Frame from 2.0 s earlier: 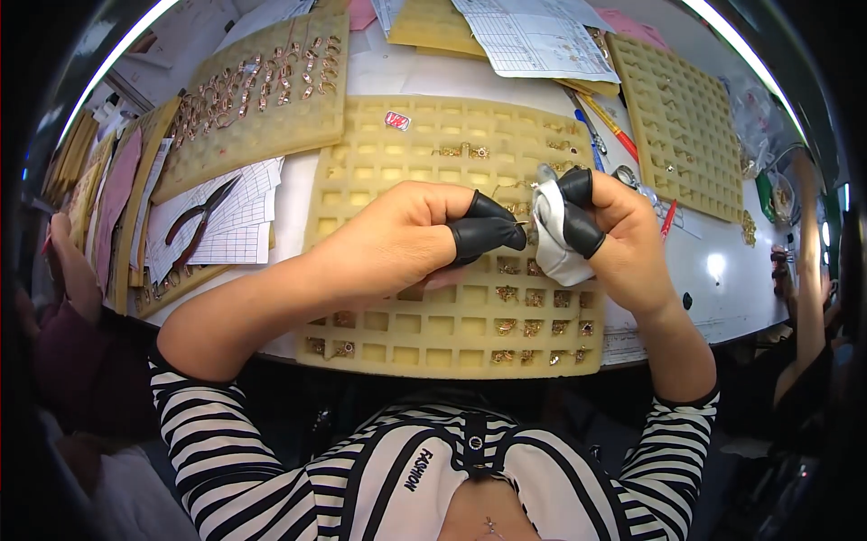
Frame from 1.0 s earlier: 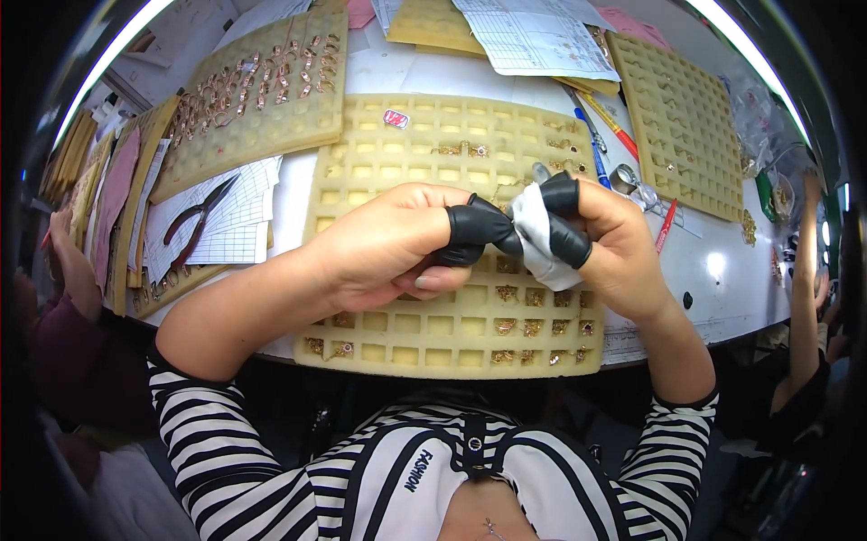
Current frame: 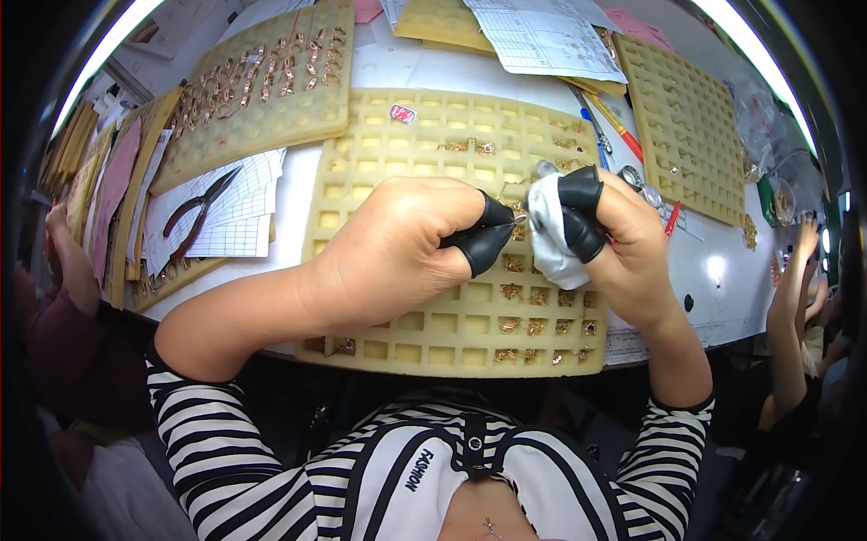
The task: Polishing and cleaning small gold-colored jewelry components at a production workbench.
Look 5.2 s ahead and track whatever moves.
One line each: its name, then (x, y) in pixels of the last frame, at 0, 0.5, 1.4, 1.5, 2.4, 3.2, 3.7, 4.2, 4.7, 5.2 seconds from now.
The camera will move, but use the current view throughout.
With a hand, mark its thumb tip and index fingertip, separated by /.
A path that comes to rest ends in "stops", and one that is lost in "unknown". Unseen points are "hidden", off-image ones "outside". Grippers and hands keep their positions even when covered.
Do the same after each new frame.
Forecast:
white polishing cloth: (550, 230) (549, 243) (546, 241) (551, 238) (553, 236) (561, 238) (548, 239) (555, 234) (625, 179) (643, 172)
left hand: (485, 237)/(491, 223) (486, 245)/(503, 232) (505, 231)/(514, 232) (506, 228)/(515, 230) (497, 241)/(511, 228) (494, 243)/(506, 239) (491, 245)/(507, 230) (507, 238)/(517, 242) (508, 244)/(516, 247) (506, 245)/(520, 241)
right hand: (559, 222)/(553, 203) (549, 229)/(532, 212) (551, 237)/(549, 217) (557, 232)/(555, 212) (557, 230)/(551, 209) (563, 224)/(546, 202) (555, 238)/(545, 216) (574, 231)/(564, 214) (656, 158)/(655, 127) (683, 151)/(685, 117)

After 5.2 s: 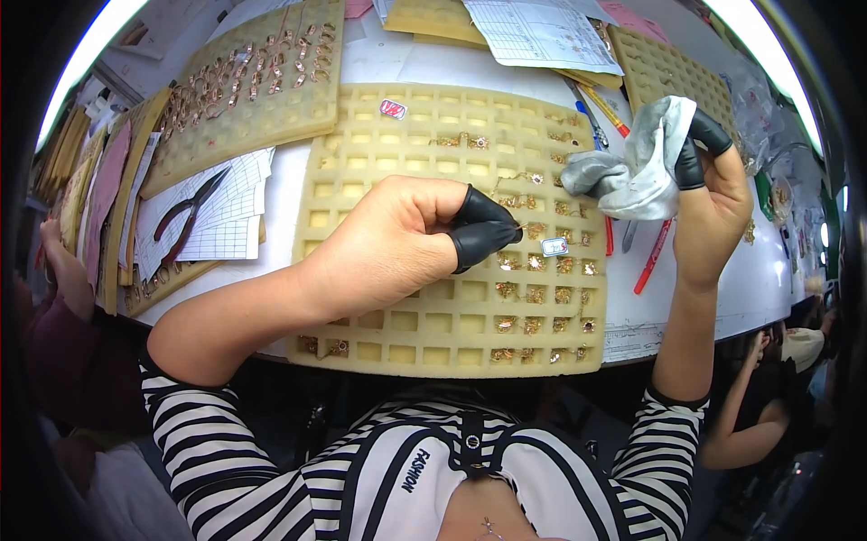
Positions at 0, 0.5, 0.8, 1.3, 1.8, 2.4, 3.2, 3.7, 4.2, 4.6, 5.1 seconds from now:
white polishing cloth: (639, 165) (612, 190) (545, 205) (575, 211) (626, 167) (613, 187) stops
gold pendant necklace: (522, 227) (524, 226) (523, 226) (523, 226) (518, 230) (521, 225) (471, 46) hidden hidden hidden hidden
left hand: (499, 243)/(513, 238) (499, 236)/(515, 232) (495, 245)/(513, 247) (504, 238)/(515, 236) (492, 247)/(508, 237) (483, 246)/(498, 230) (415, 27)/(444, 15) outside outside (671, 40)/(672, 31) (685, 61)/(685, 46)
right hand: (680, 144)/(682, 109) (630, 184)/(629, 158) (560, 255)/(547, 236) (594, 218)/(574, 188) (664, 153)/(668, 140) (558, 239)/(548, 222) (586, 146)/(572, 131) (720, 82)/(718, 67) (676, 37)/(669, 31) (667, 39)/(661, 33) (661, 39)/(658, 31)

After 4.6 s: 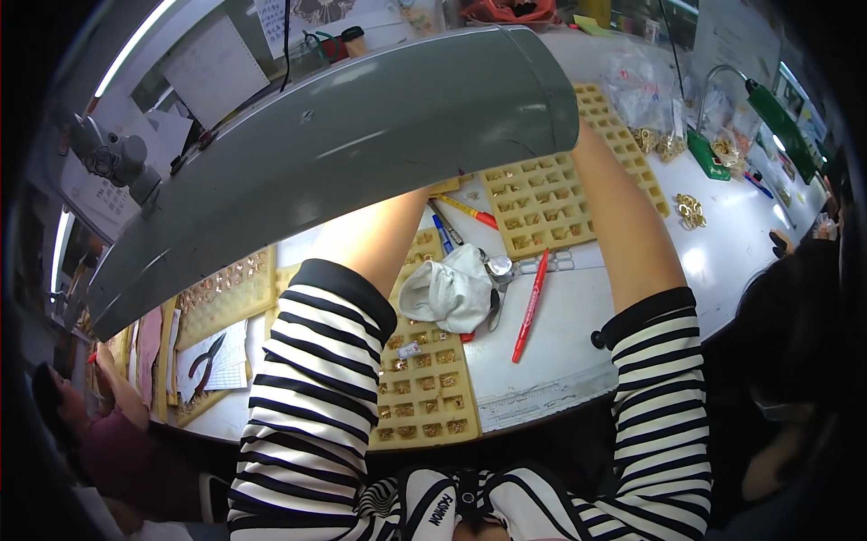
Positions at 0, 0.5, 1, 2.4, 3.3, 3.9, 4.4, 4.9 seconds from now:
left hand: (494, 101)/(498, 88) (498, 119)/(500, 100) (261, 375)/(259, 368) (354, 352)/(348, 316) (358, 351)/(374, 352) stops
right hand: (524, 88)/(520, 85) (508, 98)/(507, 89) (431, 205)/(395, 192) (381, 343)/(379, 337) (387, 342)/(380, 336) (384, 340)/(381, 335) (394, 329)/(383, 333) (393, 331)/(382, 332)

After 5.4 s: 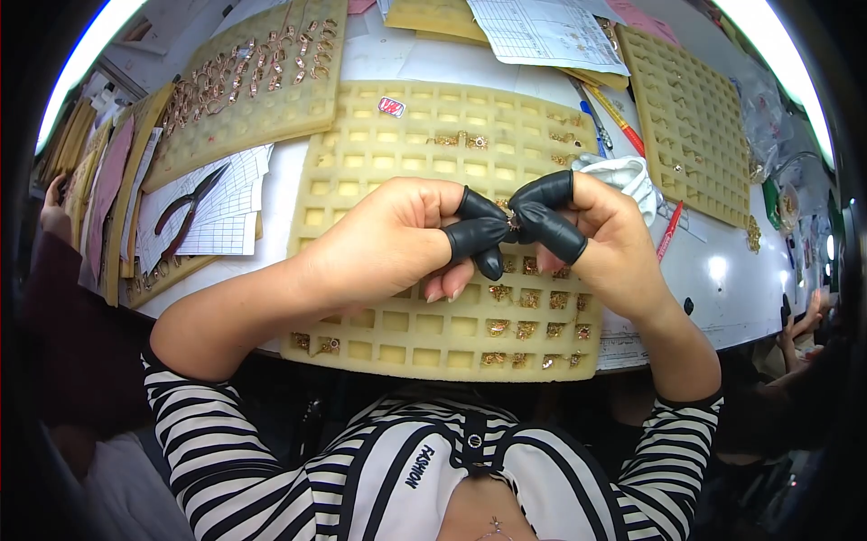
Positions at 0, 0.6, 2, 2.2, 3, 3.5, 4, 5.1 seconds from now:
white polishing cloth: (619, 179) (619, 179) (600, 198) (592, 183) (557, 200) (602, 187) (616, 167) (611, 164)
gold pendant necklace: (512, 220) (515, 224) (515, 227) (517, 227) (517, 232) stops
right hand: (532, 224)/(521, 214) (537, 231)/(524, 223) (613, 192)/(628, 191) (613, 213)/(618, 206) (572, 268)/(578, 264) (625, 205)/(627, 196) (538, 252)/(547, 232) (545, 247)/(545, 227)

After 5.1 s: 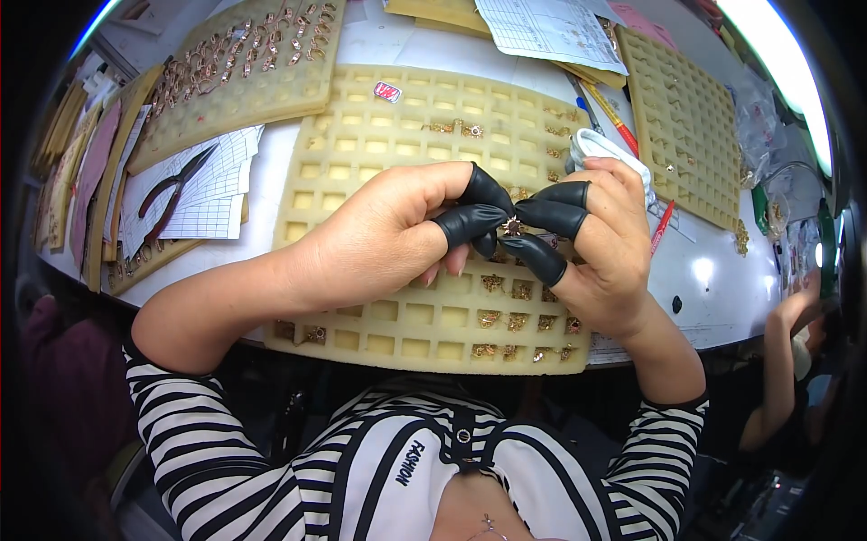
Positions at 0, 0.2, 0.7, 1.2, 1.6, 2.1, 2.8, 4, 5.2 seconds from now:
white polishing cloth: (610, 157) (608, 158) (615, 176) (615, 176) (615, 176) (615, 176) (615, 176) (584, 206) (538, 233)
gold pendant necklace: (512, 226) (511, 223) (486, 123) (440, 157) (453, 165) (488, 188) (507, 211) (502, 210) (510, 223)
left hand: (484, 220)/(496, 227) (483, 218)/(496, 224) (441, 125)/(471, 123) (426, 78)/(477, 100) (437, 102)/(486, 120) (475, 153)/(508, 156) (484, 222)/(493, 231) (484, 214)/(495, 235) (488, 231)/(494, 253)
right hand: (538, 238)/(540, 217) (533, 236)/(536, 216) (692, 135)/(685, 113) (490, 239)/(502, 224) (469, 242)/(452, 230) (529, 189)/(524, 168) (537, 204)/(516, 205) (590, 185)/(585, 175) (542, 215)/(529, 214)

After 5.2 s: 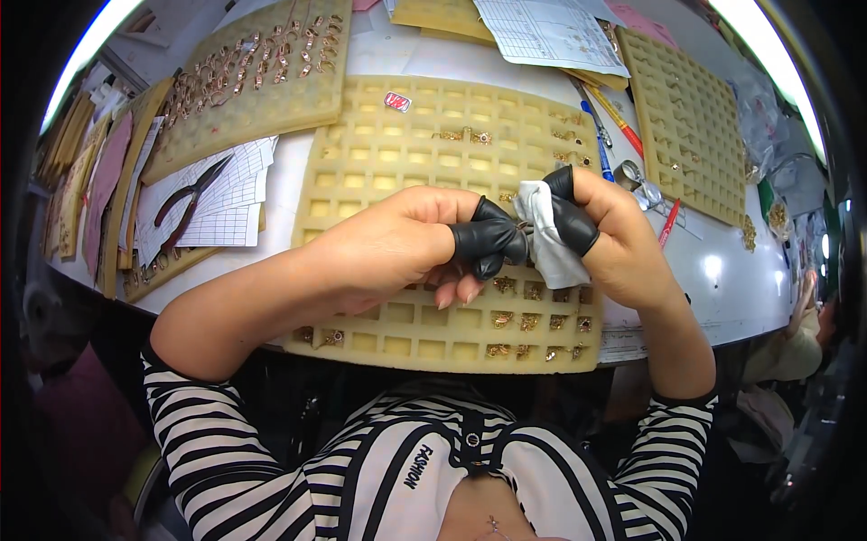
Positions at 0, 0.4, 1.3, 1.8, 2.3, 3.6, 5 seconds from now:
left hand: (502, 236)/(508, 256) (498, 222)/(507, 250) (497, 218)/(499, 251) (503, 238)/(511, 252) (500, 250)/(510, 262) (504, 247)/(513, 252) (496, 245)/(512, 249)
right hand: (553, 219)/(541, 218) (554, 212)/(542, 209) (543, 224)/(528, 212) (561, 223)/(554, 213) (542, 241)/(531, 222) (559, 224)/(546, 205) (543, 245)/(529, 228)

